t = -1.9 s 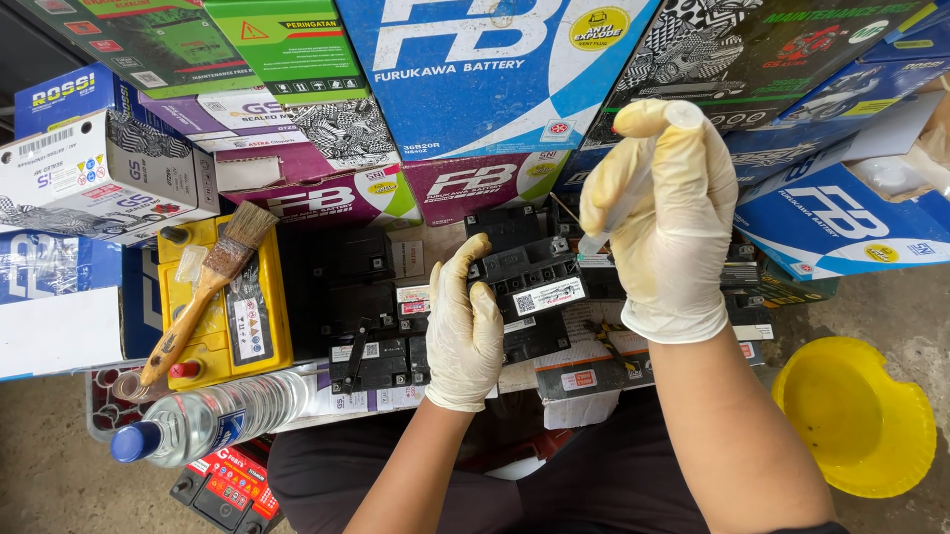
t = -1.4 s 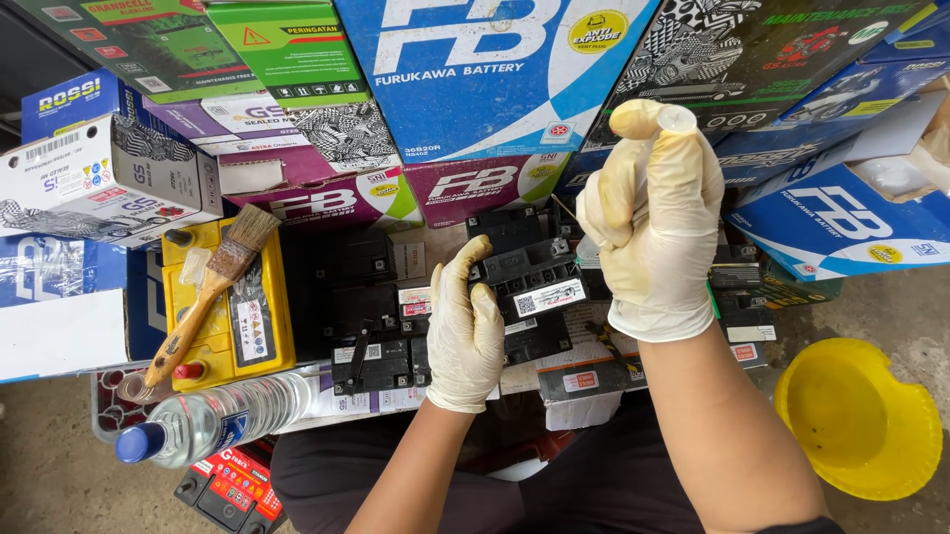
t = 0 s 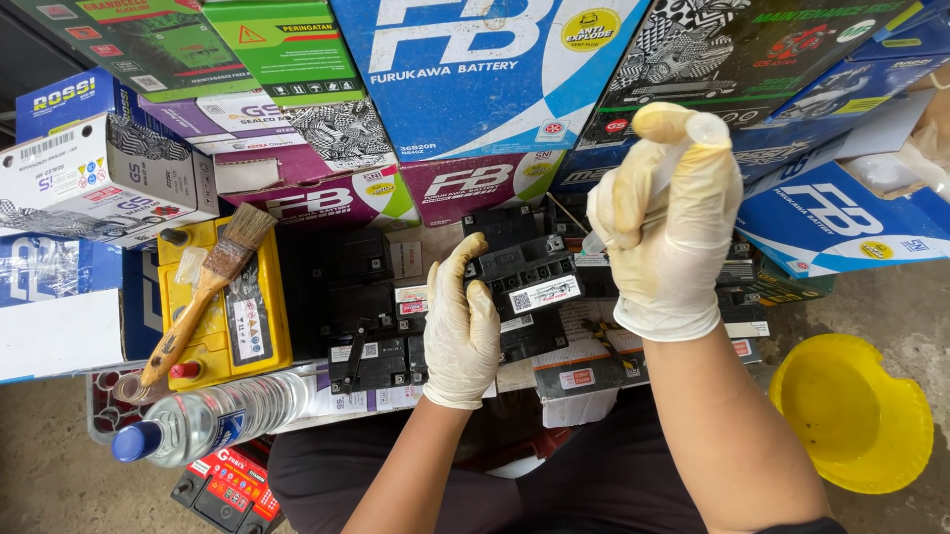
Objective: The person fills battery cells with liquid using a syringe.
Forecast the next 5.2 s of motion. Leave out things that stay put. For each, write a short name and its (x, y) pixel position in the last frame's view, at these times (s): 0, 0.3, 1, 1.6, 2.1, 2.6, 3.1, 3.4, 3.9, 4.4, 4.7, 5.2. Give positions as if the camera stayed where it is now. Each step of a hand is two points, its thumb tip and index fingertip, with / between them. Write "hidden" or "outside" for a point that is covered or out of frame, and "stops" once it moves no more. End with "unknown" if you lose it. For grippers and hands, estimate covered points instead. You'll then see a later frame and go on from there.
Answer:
clear plastic syringe with green needle hub: (653, 190) (775, 291) (586, 432) (587, 430) (592, 418) (613, 404) (617, 392) (618, 388) (617, 377) (617, 364) stops
left hand: (474, 286)/(475, 243) (488, 297)/(446, 239) (564, 374)/(598, 374) (565, 364)/(605, 371) (484, 343)/(486, 311) (500, 318)/(455, 259) stops
right hand: (715, 142)/(638, 126) (777, 298)/(828, 284) outside/(628, 481) outside/(580, 424) outside/(586, 403) (693, 521)/(606, 380) (694, 481)/(611, 371) (695, 468)/(614, 367) (693, 448)/(618, 362) (692, 435)/(625, 358) (692, 421)/(627, 356) (684, 416)/(628, 356)

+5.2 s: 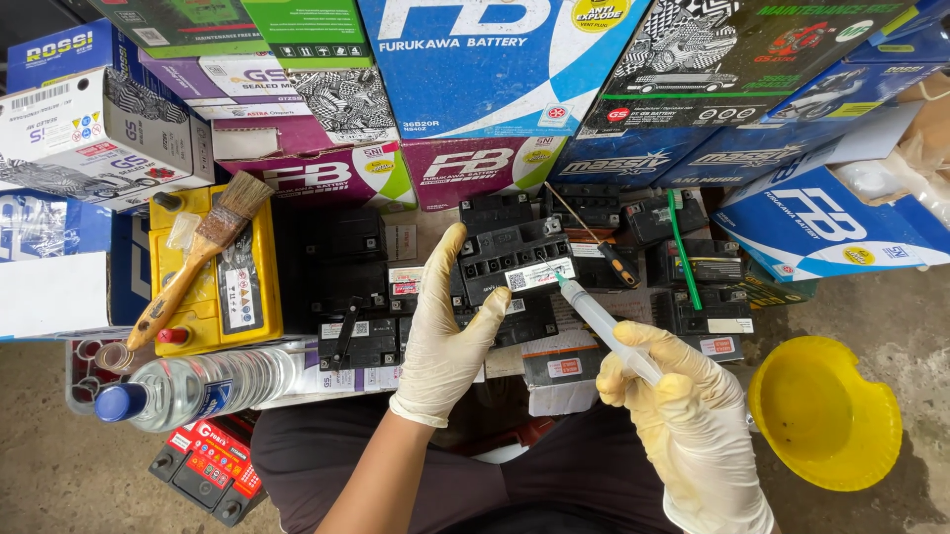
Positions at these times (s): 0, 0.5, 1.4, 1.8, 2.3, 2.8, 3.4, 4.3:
clear plastic syringe with green needle hub: (610, 334) (609, 327) (691, 375) (859, 479) (862, 498) (817, 445) (817, 438) (802, 428)
left hand: (502, 292)/(460, 231) (501, 292)/(460, 231) (507, 296)/(461, 234) (731, 462)/(725, 395) (841, 508)/(828, 481) (793, 461)/(764, 453) (808, 444)/(770, 444) (794, 434)/(758, 436)
right hand: (676, 388)/(623, 333) (665, 367)/(628, 334) (750, 454)/(703, 398) (812, 507)/(833, 486) (812, 504)/(842, 485) (812, 473)/(815, 451) (806, 456)/(805, 436) (791, 444)/(787, 429)

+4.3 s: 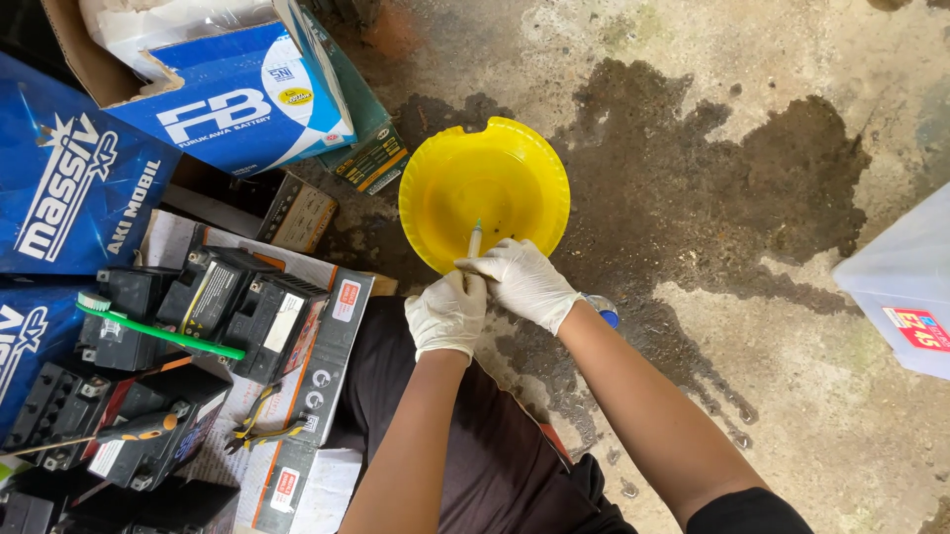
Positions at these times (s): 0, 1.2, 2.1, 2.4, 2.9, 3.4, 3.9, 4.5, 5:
right hand: (483, 277)/(467, 272) (476, 267)/(466, 253) (468, 262)/(469, 248) stops

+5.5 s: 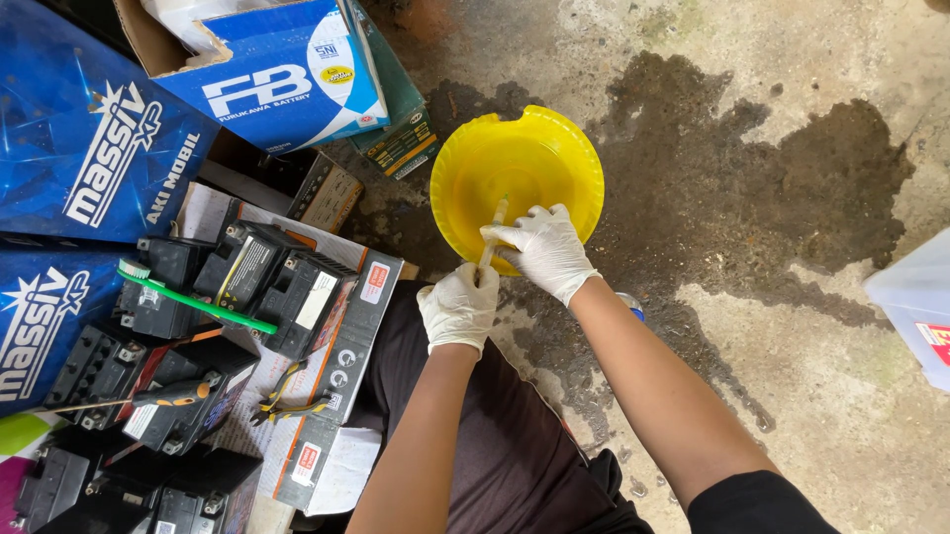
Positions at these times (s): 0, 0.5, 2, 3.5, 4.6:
clear plastic syringe with green needle hub: (493, 236) (494, 235) (546, 270) (636, 363) (536, 323)
left hand: (485, 269)/(481, 291) (486, 269)/(481, 292) (489, 299)/(498, 277) (514, 347)/(518, 320) (509, 339)/(509, 317)
right hand: (497, 250)/(493, 236) (497, 248)/(497, 237) (482, 320)/(528, 255) (587, 356)/(622, 336) (503, 364)/(521, 313)

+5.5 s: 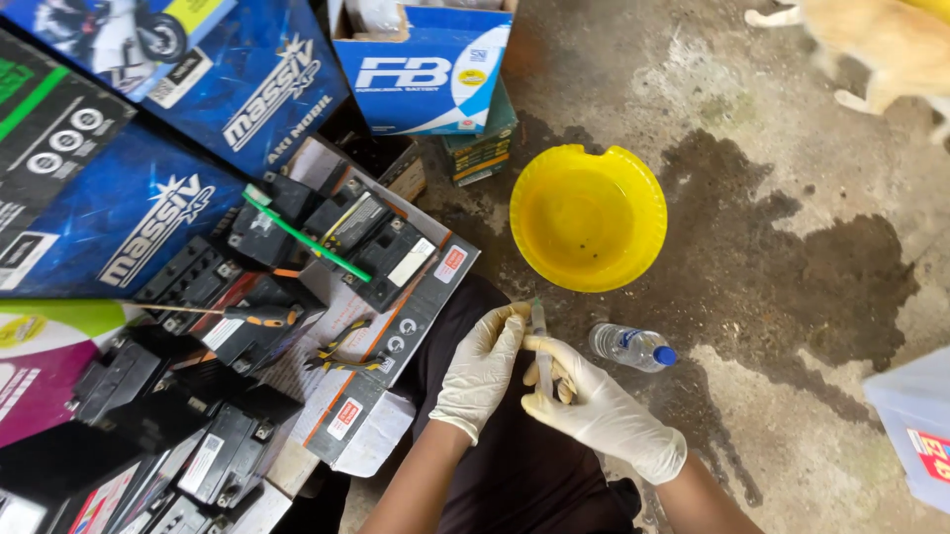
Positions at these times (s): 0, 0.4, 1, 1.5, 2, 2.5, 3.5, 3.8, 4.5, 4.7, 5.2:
clear plastic syringe with green needle hub: (542, 350) (518, 339) (440, 385) outside outside outside outside outside outside outside outside
left hand: (517, 317)/(530, 307) (484, 325)/(495, 304) (404, 396)/(412, 354) outside outside outside outside outside outside outside outside
right hand: (526, 403)/(516, 343) (490, 407)/(487, 338) (437, 478)/(417, 398) outside outside outside outside outside outside outside outside

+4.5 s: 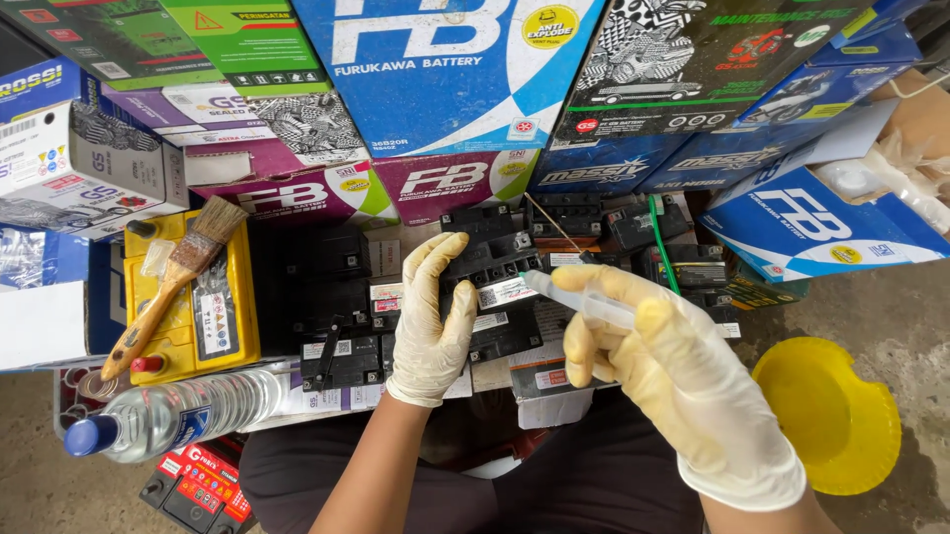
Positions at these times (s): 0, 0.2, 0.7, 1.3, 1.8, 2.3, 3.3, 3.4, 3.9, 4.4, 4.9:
clear plastic syringe with green needle hub: (588, 304) (583, 299) (584, 302) (581, 299) (582, 296) (580, 295) (574, 293) (574, 292) (572, 290) (571, 284) (563, 250)
right hand: (658, 304)/(558, 282) (639, 300)/(551, 278) (630, 307)/(551, 288) (633, 298)/(555, 286) (635, 290)/(559, 286) (629, 291)/(568, 287) (618, 288)/(569, 290) (618, 287)/(569, 289) (610, 284)/(570, 288) (608, 271)/(570, 276) (590, 232)/(574, 186)

